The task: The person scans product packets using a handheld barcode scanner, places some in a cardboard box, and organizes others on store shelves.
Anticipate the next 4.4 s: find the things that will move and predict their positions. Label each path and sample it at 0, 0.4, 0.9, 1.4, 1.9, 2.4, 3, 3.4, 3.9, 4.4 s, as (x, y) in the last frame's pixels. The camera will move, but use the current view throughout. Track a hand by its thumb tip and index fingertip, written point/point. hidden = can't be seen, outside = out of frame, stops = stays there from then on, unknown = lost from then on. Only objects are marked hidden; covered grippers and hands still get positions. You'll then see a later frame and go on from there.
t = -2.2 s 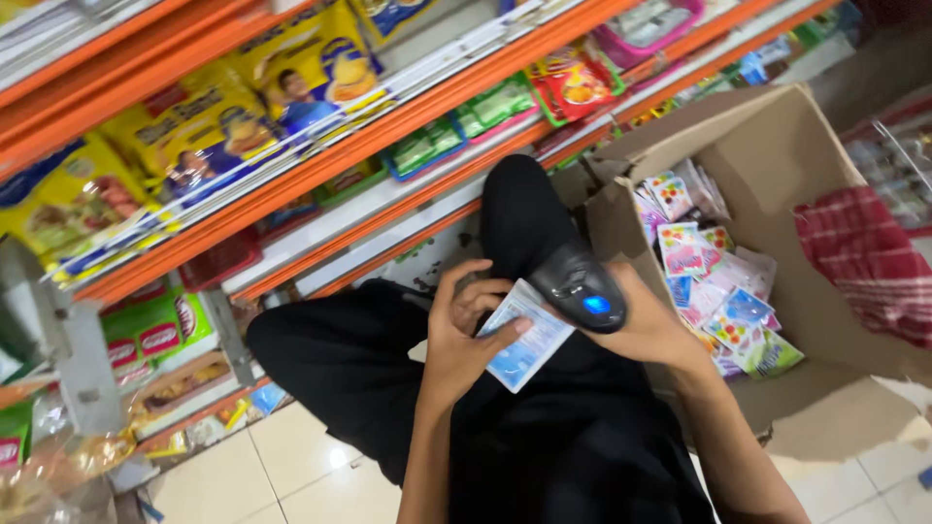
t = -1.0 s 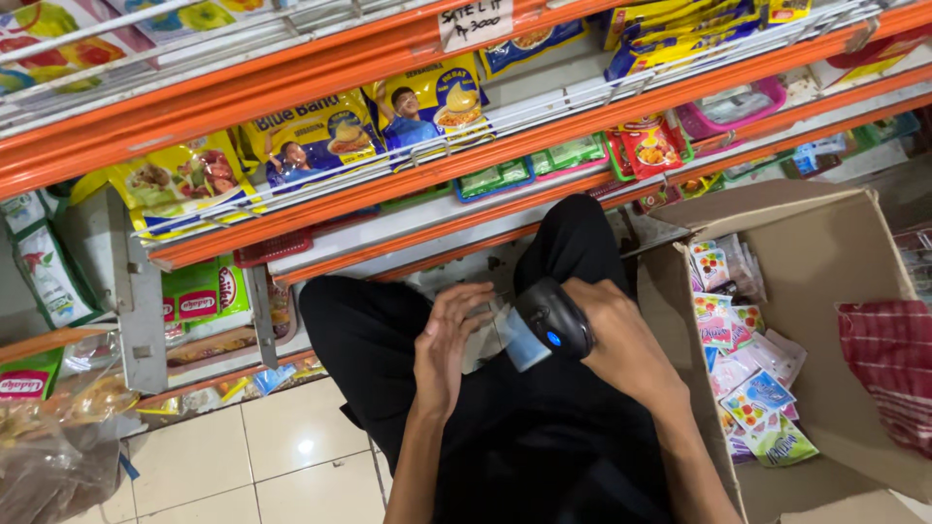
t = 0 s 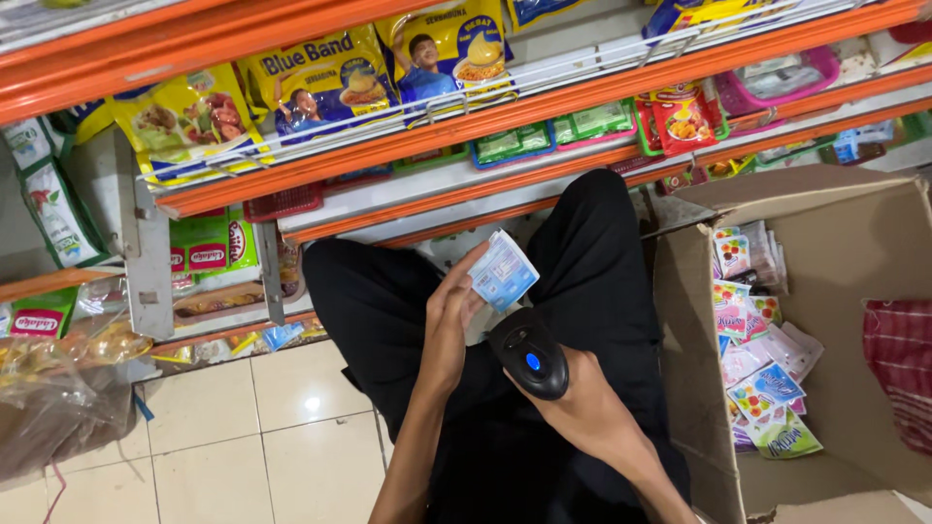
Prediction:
black handheld barcode scanner: (529, 354) (625, 326) (577, 250) outside (387, 6) (396, 34) (803, 294) (926, 372) (780, 319) (926, 386)
blue Nutrijell packet: (502, 271) (416, 271) (477, 268) outside outside outside outside hidden hidden hidden
blue Nutrijell packet: (766, 390) (766, 390) (766, 390) (766, 390) (766, 390) (766, 390) (766, 390) (766, 390) (766, 390) (711, 354)
left hand: (466, 279)/(488, 244) (423, 262)/(433, 237) (450, 252)/(425, 232) (97, 73)/outside outside outside outside (736, 353)/(739, 347) (786, 371)/(794, 363) (813, 372)/(873, 330)
right hand: (514, 375)/(527, 371) (578, 329)/(597, 355) (495, 284)/(515, 247) outside (392, 75)/outside (372, 78)/outside (604, 101)/(620, 77) (866, 363)/(889, 366) (766, 346)/(780, 342) (863, 374)/(873, 369)

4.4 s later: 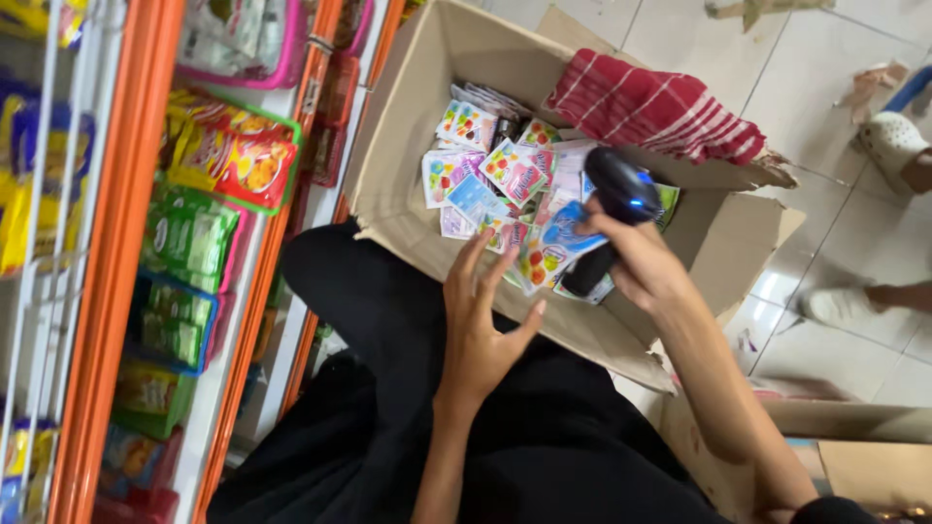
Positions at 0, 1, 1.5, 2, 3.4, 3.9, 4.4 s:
black handheld barcode scanner: (622, 186) (407, 494) (412, 503) (419, 516) (107, 468) outside outside
blue Nutrijell packet: (558, 242) (364, 441) (295, 432) (363, 408) outside hidden outside
left hand: (536, 301)/(519, 251) outside (300, 481)/(305, 466) (313, 469)/(327, 462) outside unknown
right hand: (589, 221)/(592, 207) outside/(410, 506) (423, 520)/(405, 512) (450, 517)/(429, 507) outside/(112, 517) outside outside

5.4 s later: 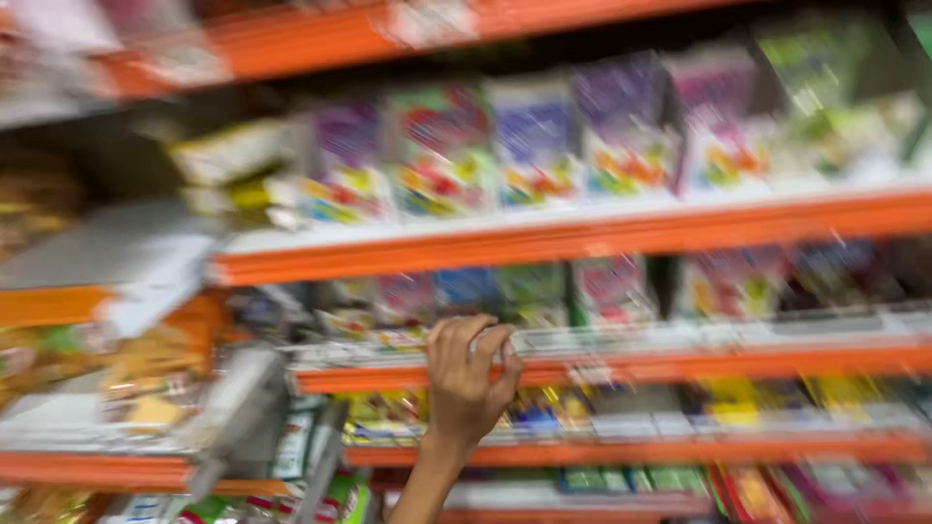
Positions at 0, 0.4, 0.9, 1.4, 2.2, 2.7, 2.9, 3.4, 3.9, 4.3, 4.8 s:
left hand: (511, 350)/(506, 331) outside outside outside outside outside/(558, 511) outside outside outside outside outside
right hand: (633, 479)/(645, 450) outside outside outside outside outside outside outside outside outside outside

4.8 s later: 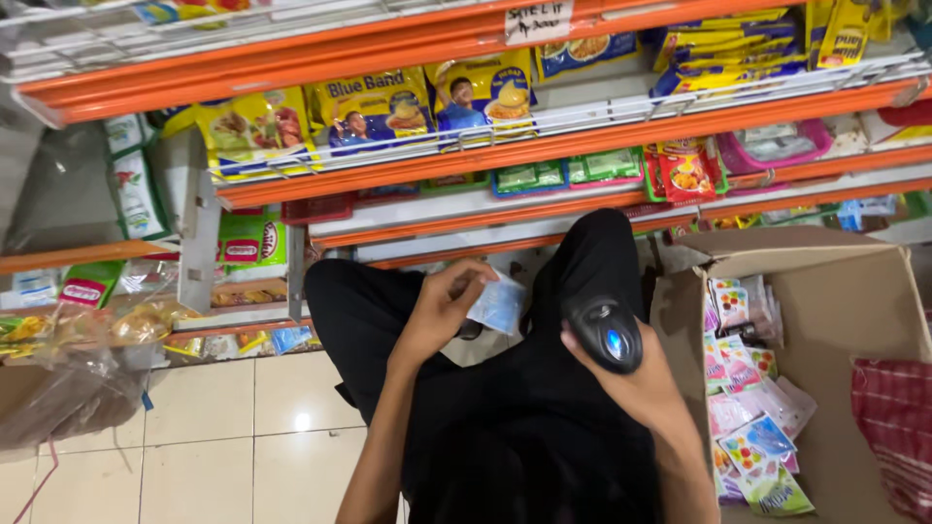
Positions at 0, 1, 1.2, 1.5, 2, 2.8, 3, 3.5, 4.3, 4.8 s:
black handheld barcode scanner: (604, 333) (490, 126) (386, 33) (444, 27) (430, 85) (519, 151) (670, 284) (867, 408) (845, 404) (854, 382)
blue Nutrijell packet: (497, 303) outside outside outside outside outside outside hidden hidden hidden
blue Nutrijell packet: (757, 448) (757, 448) (757, 448) (757, 448) (757, 448) (757, 448) (757, 448) (757, 448) (733, 390) (672, 327)
left hand: (485, 275)/(492, 274) (180, 55)/outside (249, 24)/outside outside outside outside (600, 189)/(589, 178) (792, 400)/(812, 390) (798, 381)/(824, 376) (675, 301)/(680, 310)
right hand: (564, 340)/(572, 320) (417, 106)/(425, 40) (352, 39)/outside (420, 74)/outside (425, 99)/(410, 31) (520, 128)/(525, 91) (628, 257)/(642, 242) (832, 421)/(849, 436) (786, 401)/(806, 411) (748, 352)/(791, 372)

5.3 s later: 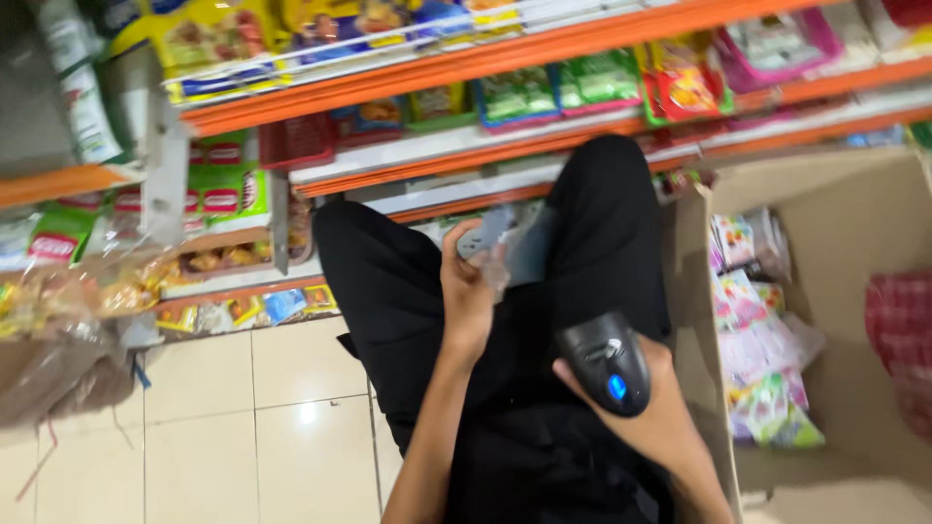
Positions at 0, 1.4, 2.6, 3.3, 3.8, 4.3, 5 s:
black handheld barcode scanner: (606, 364) (618, 333) outside outside (462, 29) (825, 307) (769, 292)
blue Nutrijell packet: (492, 245) (454, 235) outside outside outside hidden hidden
left hand: (501, 245)/(483, 221) (471, 250)/(465, 230) outside outside outside (610, 202)/(614, 171) (806, 305)/(815, 305)
right hand: (563, 365)/(587, 358) (571, 349)/(596, 355) outside (430, 18)/outside (467, 75)/outside (810, 364)/(836, 346) (775, 319)/(784, 306)

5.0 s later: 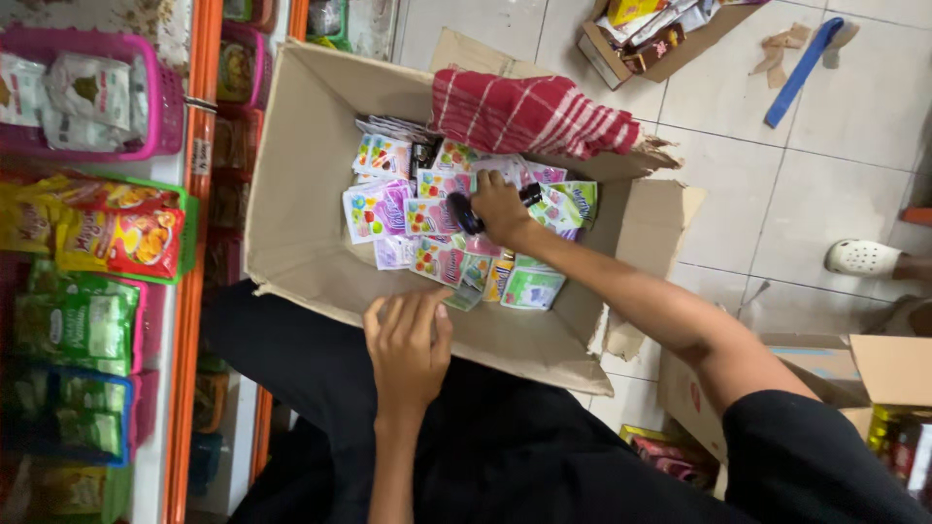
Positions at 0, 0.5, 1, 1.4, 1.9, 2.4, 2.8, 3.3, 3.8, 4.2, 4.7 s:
black handheld barcode scanner: (466, 213) (476, 198) (436, 189) (454, 204) (431, 523) outside outside outside (267, 466) (102, 513) hidden
green and white Nutrijell packet: hidden hidden hidden (403, 285) (354, 430) outside outside outside outside outside hidden
left hand: (443, 309)/(449, 294) (438, 306)/(444, 291) (441, 314)/(444, 297) (429, 339)/(431, 321) (350, 447)/(362, 435) outside outside outside outside outside unknown
right hand: (491, 220)/(483, 206) (503, 215)/(494, 194) (457, 213)/(447, 186) (468, 234)/(466, 217) (386, 494)/(383, 486) outside outside outside outside/(246, 500) outside unknown

